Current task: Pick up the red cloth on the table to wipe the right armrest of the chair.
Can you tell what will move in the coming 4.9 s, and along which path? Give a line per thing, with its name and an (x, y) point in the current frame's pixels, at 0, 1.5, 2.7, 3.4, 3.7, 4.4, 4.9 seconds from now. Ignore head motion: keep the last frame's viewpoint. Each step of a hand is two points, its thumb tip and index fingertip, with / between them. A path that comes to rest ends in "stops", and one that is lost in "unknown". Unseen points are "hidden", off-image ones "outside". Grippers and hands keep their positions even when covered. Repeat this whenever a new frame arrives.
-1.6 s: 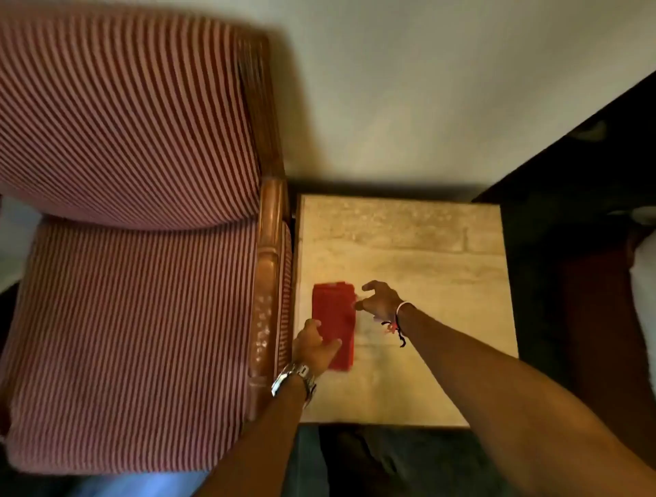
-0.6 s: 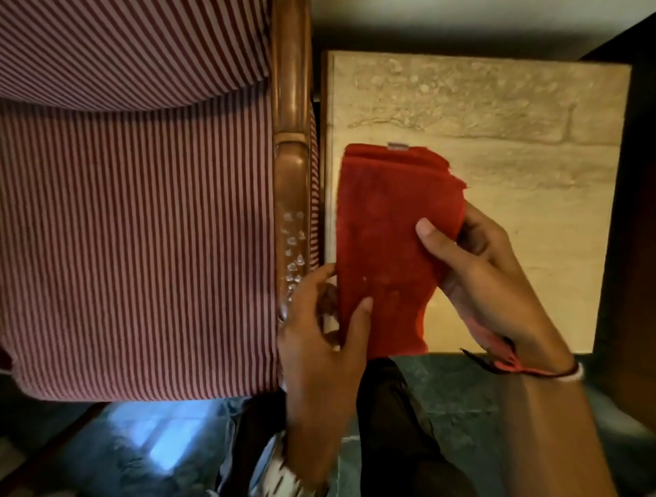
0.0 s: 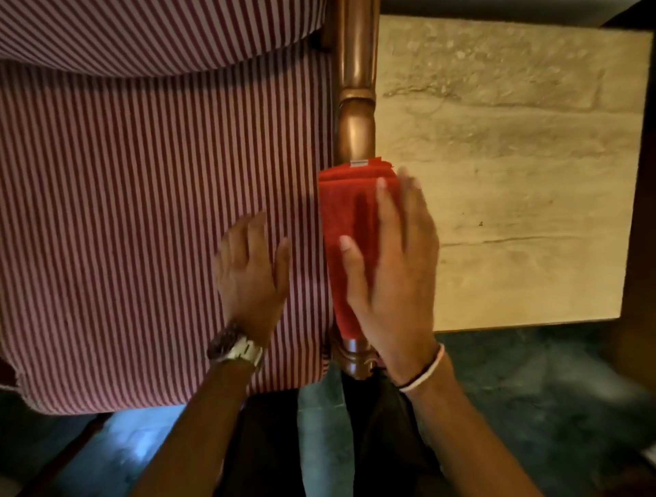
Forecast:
folded red cloth: (361, 249) (353, 121) (354, 238) (354, 163) (353, 202) (351, 153) (351, 157)
left hand: (281, 238)/(256, 216) (289, 227)/(271, 190) stops
right hand: (350, 233)/(388, 181) (330, 120)/(361, 61) (315, 235)/(339, 186) (321, 150)/(343, 89) (321, 195)/(341, 141) (326, 139)/(352, 85) (324, 148)/(344, 89)

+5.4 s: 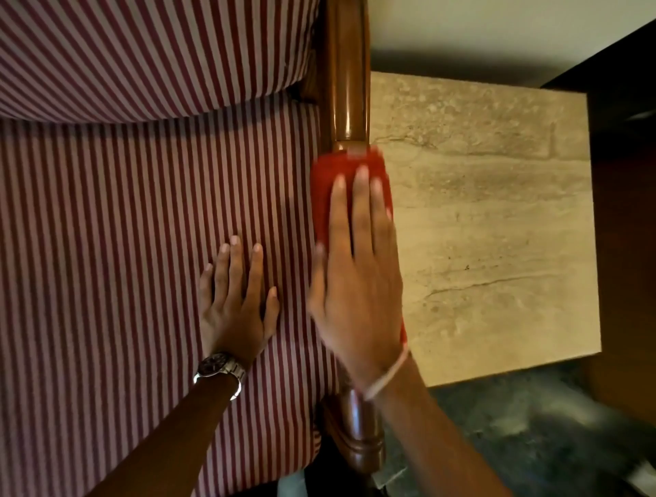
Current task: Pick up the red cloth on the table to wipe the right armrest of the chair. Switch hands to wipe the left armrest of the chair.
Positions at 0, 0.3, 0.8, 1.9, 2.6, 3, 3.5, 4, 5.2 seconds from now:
folded red cloth: (356, 253) (357, 270) (354, 221) (61, 323) outside outside outside outside outside
left hand: (268, 284)/(247, 244) (268, 286)/(248, 246) (268, 285)/(247, 244) outside outside outside outside outside outside
right hand: (321, 239)/(346, 179) (321, 269)/(344, 208) (319, 217)/(350, 156) (89, 245)/(130, 203) outside outside outside outside outside

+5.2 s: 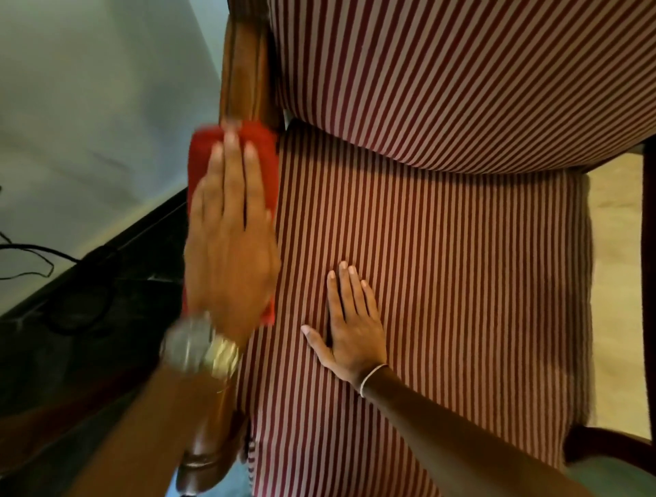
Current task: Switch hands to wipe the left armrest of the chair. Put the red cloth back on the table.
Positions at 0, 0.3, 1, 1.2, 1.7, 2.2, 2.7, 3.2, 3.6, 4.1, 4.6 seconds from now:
folded red cloth: (232, 223) (241, 168) (241, 157) (228, 284) (222, 337) (230, 268) (235, 225) (238, 155) (228, 271) (267, 279) outside
left hand: (265, 206)/(240, 145) (276, 156)/(261, 82) (272, 148)/(250, 78) (260, 271)/(241, 215) (262, 320)/(244, 264) (265, 259)/(249, 199) (266, 216)/(243, 149) (272, 156)/(253, 79) (269, 257)/(236, 198) (258, 331)/(203, 283) outside
right hand: (307, 319)/(335, 273) (308, 318)/(334, 273) (308, 319)/(335, 274) (307, 318)/(335, 275) (308, 320)/(336, 276) (309, 318)/(336, 275) (309, 319)/(336, 275) (309, 317)/(336, 274) (303, 317)/(331, 276) (292, 239)/(279, 228) outside

